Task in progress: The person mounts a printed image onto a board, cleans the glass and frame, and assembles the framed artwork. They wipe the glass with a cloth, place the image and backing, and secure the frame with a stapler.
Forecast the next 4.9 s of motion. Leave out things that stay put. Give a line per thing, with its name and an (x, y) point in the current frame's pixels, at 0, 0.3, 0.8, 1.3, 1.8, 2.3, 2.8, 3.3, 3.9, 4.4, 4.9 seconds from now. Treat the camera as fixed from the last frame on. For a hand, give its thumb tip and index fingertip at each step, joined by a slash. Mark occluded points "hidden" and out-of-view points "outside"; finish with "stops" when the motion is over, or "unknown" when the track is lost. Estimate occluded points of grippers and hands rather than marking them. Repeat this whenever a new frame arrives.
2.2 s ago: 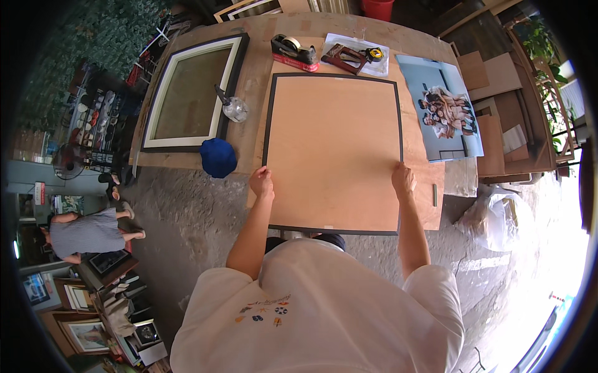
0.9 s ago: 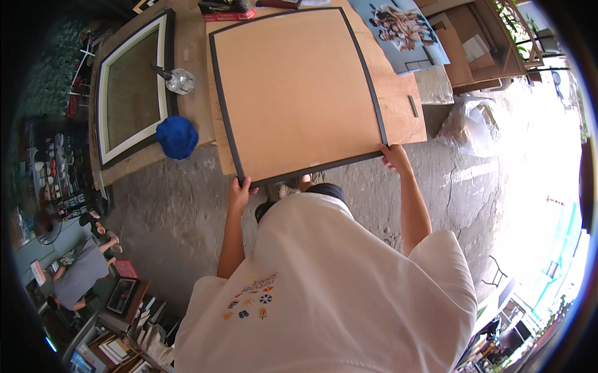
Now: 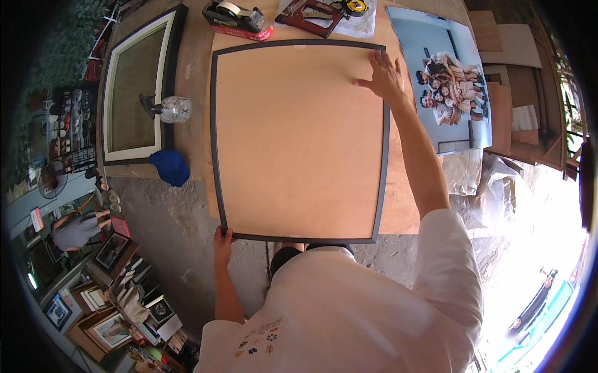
black picture frame with wooden backing: (299, 140) (300, 138) (299, 139) (302, 137) (304, 137) (303, 140) (247, 228) (166, 173) (136, 199) (152, 242) (191, 272)
left hand: (230, 227)/(230, 226) (229, 228)/(230, 225) (232, 225)/(232, 228) (250, 113)/(223, 82) (253, 91)/(227, 57) (330, 248)/(331, 224) (292, 259)/(277, 257) (205, 274)/(196, 271) (155, 303)/(158, 286) (143, 316)/(145, 293) (120, 297)/(125, 271)
right hand: (354, 83)/(374, 51) (354, 85)/(373, 53) (364, 88)/(373, 53) (385, 189)/(395, 190) (374, 226)/(382, 230) (373, 225)/(377, 225) (341, 330)/(343, 312) outside (160, 25)/(175, 28) (275, 41)/(276, 35) (432, 218)/(404, 192)

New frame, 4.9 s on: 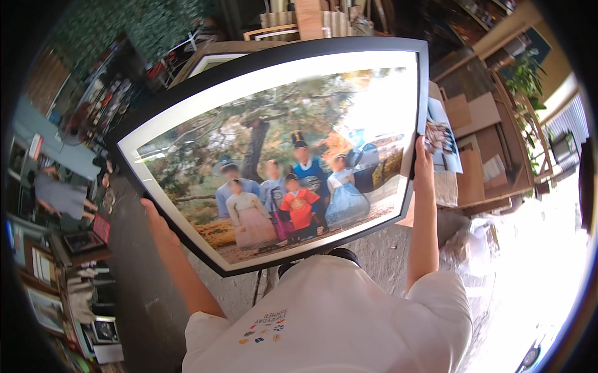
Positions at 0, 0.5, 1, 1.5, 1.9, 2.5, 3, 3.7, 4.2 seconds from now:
black picture frame with wooden backing: (285, 157) (294, 157) (297, 165) (295, 169) (295, 150) (277, 143) (261, 138) (350, 207) (324, 202)
left hand: (140, 197)/(155, 191) (143, 163)/(162, 167) (143, 144)/(160, 147) (151, 135)/(168, 139) (139, 142)/(165, 146) (121, 172)/(147, 171) (108, 217)/(130, 204) (226, 279)/(229, 263) (282, 270)/(271, 265)
right hand: (422, 136)/(407, 147) (435, 144)/(421, 149) (443, 147)/(429, 152) (439, 151)/(425, 153) (438, 145)/(423, 152) (422, 115)/(408, 119) (412, 86)/(393, 90) (441, 101)/(423, 92) (362, 136)/(364, 136)

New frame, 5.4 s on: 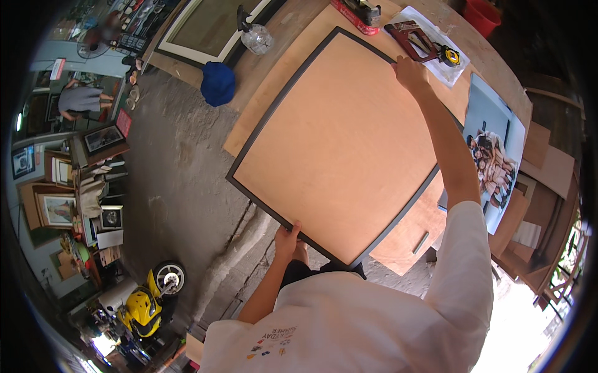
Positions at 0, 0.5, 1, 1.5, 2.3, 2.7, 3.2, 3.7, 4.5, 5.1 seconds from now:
black picture frame with wooden backing: (338, 147) (340, 138) (348, 120) (348, 120) (359, 136) (358, 138) (352, 133) (351, 130) stops
dark red staple gun: (412, 40) (412, 40) (410, 39) (444, 74) (451, 127) (450, 131) (424, 100) (425, 97) (391, 77) (371, 75)
left hand: (300, 222)/(297, 223) (239, 165)/(235, 167) (237, 180)/(235, 181) (348, 122)/(349, 115) (444, 114)/(446, 107) (444, 115)/(446, 108) (418, 88)/(420, 83) (419, 88)/(420, 83) (390, 66)/(393, 61) (386, 62)/(390, 58)
right hand: (392, 65)/(401, 64) (426, 67)/(439, 61) (413, 61)/(419, 44) (445, 98)/(450, 99) (450, 130)/(445, 135) (443, 138)/(440, 144) (423, 105)/(418, 109) (428, 100)/(424, 107) (393, 83)/(390, 90) (377, 80)/(372, 88)

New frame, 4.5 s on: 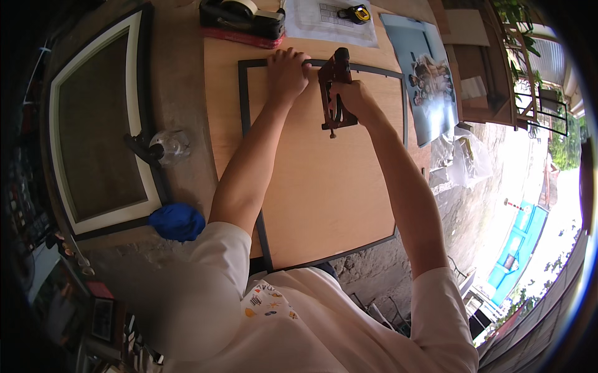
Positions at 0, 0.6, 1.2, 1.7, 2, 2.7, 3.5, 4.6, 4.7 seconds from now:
black picture frame with wooden backing: (325, 160) (326, 162) (313, 162) (306, 169) (311, 170) (290, 174) (293, 188) (299, 204) (301, 205)
dark red staple gun: (338, 91) (329, 107) (285, 84) (309, 135) (306, 131) (280, 77) (290, 137) (293, 186) (297, 188)
left hand: (308, 65)/(306, 58) (301, 64)/(300, 57) (258, 68)/(261, 58) (262, 108)/(245, 92) (254, 108)/(238, 93) (258, 108)/(241, 95) (265, 160)/(248, 147) (267, 198)/(251, 186) (268, 200)/(251, 189)
right hand: (334, 89)/(333, 97) (323, 101)/(321, 110) (278, 77)/(281, 81) (302, 133)/(304, 139) (301, 131)/(302, 134) (288, 80)/(306, 77) (302, 143)/(306, 135) (312, 195)/(313, 188) (315, 198)/(316, 191)

